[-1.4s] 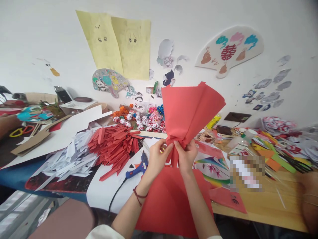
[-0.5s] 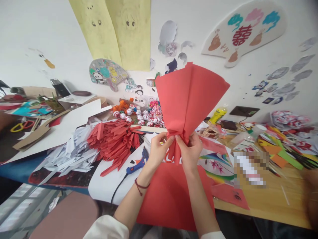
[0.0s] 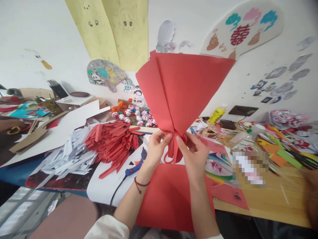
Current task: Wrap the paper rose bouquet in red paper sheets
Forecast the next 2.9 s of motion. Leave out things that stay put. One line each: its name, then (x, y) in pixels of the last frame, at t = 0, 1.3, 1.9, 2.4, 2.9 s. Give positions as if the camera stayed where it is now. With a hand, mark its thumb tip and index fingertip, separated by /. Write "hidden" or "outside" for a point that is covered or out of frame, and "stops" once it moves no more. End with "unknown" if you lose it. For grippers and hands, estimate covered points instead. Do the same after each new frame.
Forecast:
paper rose bouquet in red wrapping: (181, 96) (179, 109) (182, 110) stops
left hand: (173, 134)/(174, 131) (171, 133)/(171, 136) (170, 134)/(170, 138) (168, 136)/(167, 139) (168, 135)/(168, 140)
right hand: (179, 138)/(181, 131) (175, 133)/(174, 132) (176, 134)/(176, 135) (176, 135)/(176, 140) (178, 135)/(178, 141)

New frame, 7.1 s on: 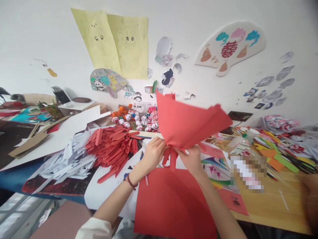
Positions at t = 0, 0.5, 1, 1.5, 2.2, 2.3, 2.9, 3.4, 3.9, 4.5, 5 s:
paper rose bouquet in red wrapping: (186, 126) (182, 117) (181, 112) (177, 114) (185, 109) (183, 110) (163, 123) (149, 129) (143, 132) (141, 134) (147, 130)
blue hot glue gun: (142, 157) (142, 157) (142, 157) (142, 157) (142, 157) (142, 157) (136, 164) (134, 169) (136, 167) (138, 167) (137, 170)
left hand: (166, 145)/(166, 150) (163, 143)/(165, 148) (165, 141)/(167, 145) (164, 141)/(167, 145) (142, 165)/(140, 155) (137, 174)/(135, 163) (130, 174)/(132, 161) (127, 182)/(134, 169) (131, 178)/(137, 168) (132, 177)/(137, 170) (129, 180)/(135, 168)
right hand: (175, 145)/(178, 151) (174, 143)/(176, 149) (174, 141)/(173, 142) (169, 151)/(169, 142) (174, 149)/(174, 144) (174, 149)/(174, 143) (163, 150)/(163, 146) (155, 153)/(155, 149) (152, 159)/(151, 153) (153, 160)/(151, 155) (155, 156)/(155, 152)

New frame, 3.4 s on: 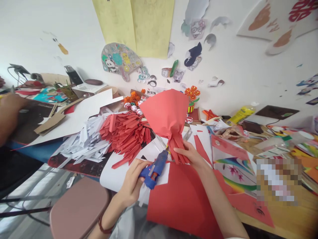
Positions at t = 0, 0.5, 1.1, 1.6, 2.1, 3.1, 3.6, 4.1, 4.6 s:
paper rose bouquet in red wrapping: (168, 119) (161, 123) (159, 124) (165, 120) (180, 118) (204, 105) (208, 104) (208, 103) (214, 101)
blue hot glue gun: (155, 169) (156, 165) (157, 164) (157, 167) (156, 162) (153, 164) stops
left hand: (144, 178)/(151, 164) (148, 173)/(153, 162) (149, 173)/(154, 165) (146, 175)/(152, 162) (149, 169)/(150, 157) (182, 144)/(179, 139) (183, 144)/(180, 139) (185, 143)/(181, 138) (187, 142)/(183, 138)
right hand: (175, 148)/(172, 143) (171, 154)/(168, 147) (171, 156)/(169, 149) (173, 151)/(173, 146) (187, 150)/(184, 145) (173, 152)/(177, 144) (174, 153)/(180, 142) (177, 153)/(181, 143) (179, 151)/(181, 143)

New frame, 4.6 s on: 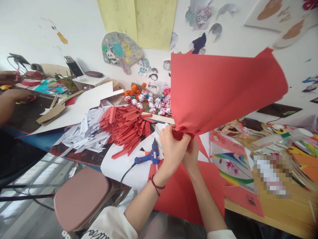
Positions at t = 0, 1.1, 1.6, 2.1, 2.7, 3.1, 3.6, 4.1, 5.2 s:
paper rose bouquet in red wrapping: (214, 93) (186, 110) (191, 108) (193, 105) (193, 101) (194, 104) (194, 109) (184, 107) (190, 119)
left hand: (185, 134)/(181, 130) (184, 135)/(183, 130) (187, 135)/(187, 134) (187, 135)/(187, 132) (185, 133)/(183, 132) (184, 135)/(183, 132) (192, 131)/(172, 111) (178, 124)/(176, 115) (172, 124)/(180, 126)
right hand: (177, 143)/(179, 136) (181, 139)/(185, 129) (182, 141)/(188, 131) (180, 142)/(183, 133) (180, 141)/(182, 135) (180, 143)/(182, 136) (185, 139)/(188, 132) (185, 145)/(191, 135) (187, 146)/(191, 133)

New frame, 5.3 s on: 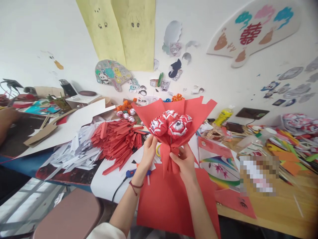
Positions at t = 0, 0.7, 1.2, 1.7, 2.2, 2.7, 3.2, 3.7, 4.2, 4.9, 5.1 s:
paper rose bouquet in red wrapping: (173, 129) (177, 127) (177, 127) (179, 127) (176, 128) (179, 123) (182, 125) (190, 124) (180, 127) (179, 125) (181, 125)
left hand: (159, 136)/(163, 137) (167, 151)/(167, 142) (165, 152)/(168, 144) (165, 154)/(169, 147) (164, 155)/(167, 149) (165, 153)/(169, 145) (165, 156)/(169, 147) (144, 162)/(144, 156) (165, 157)/(162, 148) (163, 157)/(162, 148) (142, 167)/(142, 158)
right hand: (170, 153)/(175, 141) (174, 147)/(176, 142) (172, 146)/(174, 141) (172, 148)/(171, 144) (171, 148)/(169, 145) (174, 145)/(176, 136) (174, 146)/(175, 140) (180, 145)/(187, 135) (173, 151)/(181, 142) (174, 149)/(180, 146) (176, 148)/(182, 144)

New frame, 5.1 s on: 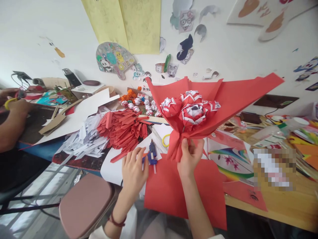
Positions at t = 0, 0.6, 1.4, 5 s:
paper rose bouquet in red wrapping: (191, 113) (190, 114) (172, 119) (168, 124)
blue hot glue gun: (151, 155) (147, 152) (151, 174) (150, 171)
left hand: (148, 157)/(148, 148) (142, 159)/(144, 148) (148, 172)/(152, 162) (145, 173)/(146, 169)
right hand: (185, 139)/(192, 135) (184, 137)/(191, 131) (169, 139)/(173, 130) (166, 146)/(174, 136)

